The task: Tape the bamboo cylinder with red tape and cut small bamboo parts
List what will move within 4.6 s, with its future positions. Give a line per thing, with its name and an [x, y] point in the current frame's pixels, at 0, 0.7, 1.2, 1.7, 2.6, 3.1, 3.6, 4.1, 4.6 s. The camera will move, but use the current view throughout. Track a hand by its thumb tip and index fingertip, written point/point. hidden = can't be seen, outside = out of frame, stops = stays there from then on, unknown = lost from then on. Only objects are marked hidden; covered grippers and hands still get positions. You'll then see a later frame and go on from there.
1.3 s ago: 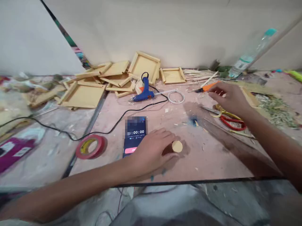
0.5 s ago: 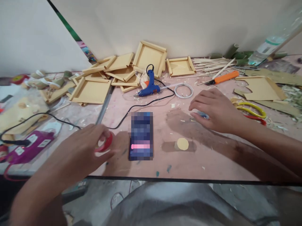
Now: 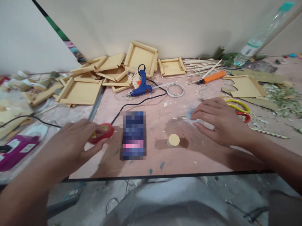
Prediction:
red tape roll: [100, 133] [190, 116] [179, 118] [185, 120] [183, 117] [177, 114] [173, 111] [186, 105] [190, 103]
left hand: [106, 139]/[103, 136] [182, 134]/[188, 122] [189, 130]/[179, 121] [189, 139]/[188, 127] [187, 136]/[180, 128] [191, 137]/[176, 127] [182, 133]/[172, 125] [180, 116]/[183, 115] [144, 124]/[138, 110]
right hand: [194, 123]/[193, 122] [188, 114]/[188, 112] [185, 120]/[183, 118] [183, 120]/[185, 111] [191, 123]/[186, 108] [187, 125]/[187, 121] [182, 121]/[184, 121] [177, 121]/[183, 110] [183, 115]/[191, 110]

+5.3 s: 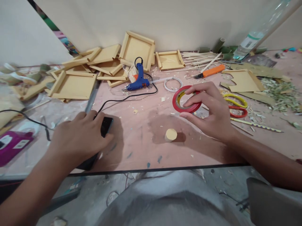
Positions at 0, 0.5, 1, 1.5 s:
red tape roll: [187, 100] [178, 114] [173, 115] [164, 89]
left hand: [118, 130]/[110, 121] [179, 132]/[175, 125] [179, 135]/[171, 128] [172, 104]/[163, 102]
right hand: [179, 114]/[186, 107] [181, 124]/[183, 120] [178, 122]/[178, 113] [183, 110]/[177, 101]

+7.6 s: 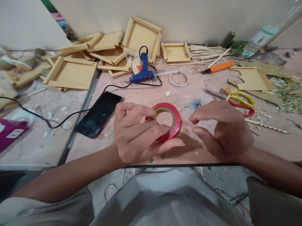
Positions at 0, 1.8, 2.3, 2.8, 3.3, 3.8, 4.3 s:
red tape roll: [166, 122] [171, 129] [164, 122] [155, 133] [155, 128] [156, 121] [156, 120]
left hand: [185, 142]/[164, 132] [171, 136]/[167, 144] unknown

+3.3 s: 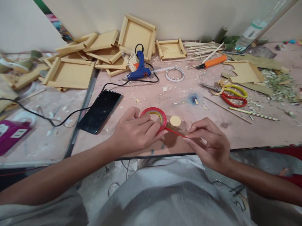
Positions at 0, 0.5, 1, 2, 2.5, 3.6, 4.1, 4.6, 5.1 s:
red tape roll: [153, 120] [154, 114] [154, 113] [154, 112] [156, 109] [157, 111] [160, 111] [162, 121] [162, 119]
short bamboo cylinder: [175, 123] [175, 123] [175, 123] [175, 123] [175, 122] [173, 128] [171, 131] [169, 146] [167, 145]
left hand: [166, 129]/[152, 130] [168, 125]/[153, 124] [168, 122]/[152, 123] [165, 121]/[153, 123] [168, 119]/[154, 119] [168, 126]/[156, 120] [167, 131]/[158, 120] [162, 149]/[156, 131] [164, 145]/[157, 128]
right hand: [185, 137]/[185, 138] [185, 135]/[186, 138] [184, 132]/[186, 135] [184, 130]/[185, 134] [184, 128]/[187, 133] [179, 133]/[183, 135] [176, 133]/[182, 137] [175, 151]/[176, 148] [172, 145]/[177, 143]

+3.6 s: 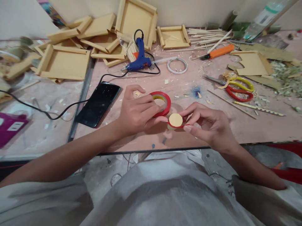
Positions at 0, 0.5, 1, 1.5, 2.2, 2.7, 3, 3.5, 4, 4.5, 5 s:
red tape roll: [159, 104] [161, 105] [165, 115] [164, 113] [161, 111] [155, 105] [155, 107] [156, 107] [157, 108] [157, 108] [159, 108]
short bamboo cylinder: [175, 122] [174, 125] [171, 141] [169, 140] [172, 134] [173, 123] [177, 122] [176, 125] [175, 126] [176, 126] [176, 130]
left hand: [171, 120]/[157, 114] [169, 125]/[159, 113] [165, 143]/[158, 125] [166, 140]/[158, 122] [168, 142]/[155, 124] [171, 123]/[153, 118] [172, 123]/[152, 120] [173, 122]/[151, 121] [159, 124]/[154, 121] [160, 123]/[154, 121] [163, 126]/[155, 122]
right hand: [182, 128]/[186, 130] [178, 128]/[185, 132] [178, 146]/[179, 143] [175, 140]/[180, 138] [176, 136]/[176, 127] [164, 133]/[172, 117] [171, 128]/[177, 117] [168, 136]/[175, 117] [169, 134]/[175, 119] [168, 136]/[175, 120] [168, 141]/[175, 122]

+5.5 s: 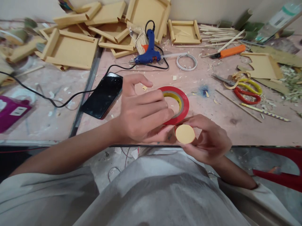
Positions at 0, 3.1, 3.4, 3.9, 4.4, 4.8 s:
red tape roll: [173, 105] [179, 116] [179, 115] [181, 105] [179, 105] [179, 104]
short bamboo cylinder: [185, 135] [185, 145] [186, 141] [186, 132] [183, 129] [182, 129]
left hand: [176, 126]/[168, 119] [171, 131]/[171, 120] [174, 129]/[169, 126] [176, 116]/[174, 119] [173, 114]/[174, 117] [172, 115]/[174, 117]
right hand: [174, 144]/[183, 126] [179, 162]/[181, 128] [182, 159]/[177, 137] [181, 149]/[179, 131] [177, 142]/[175, 127] [176, 141]/[177, 131]

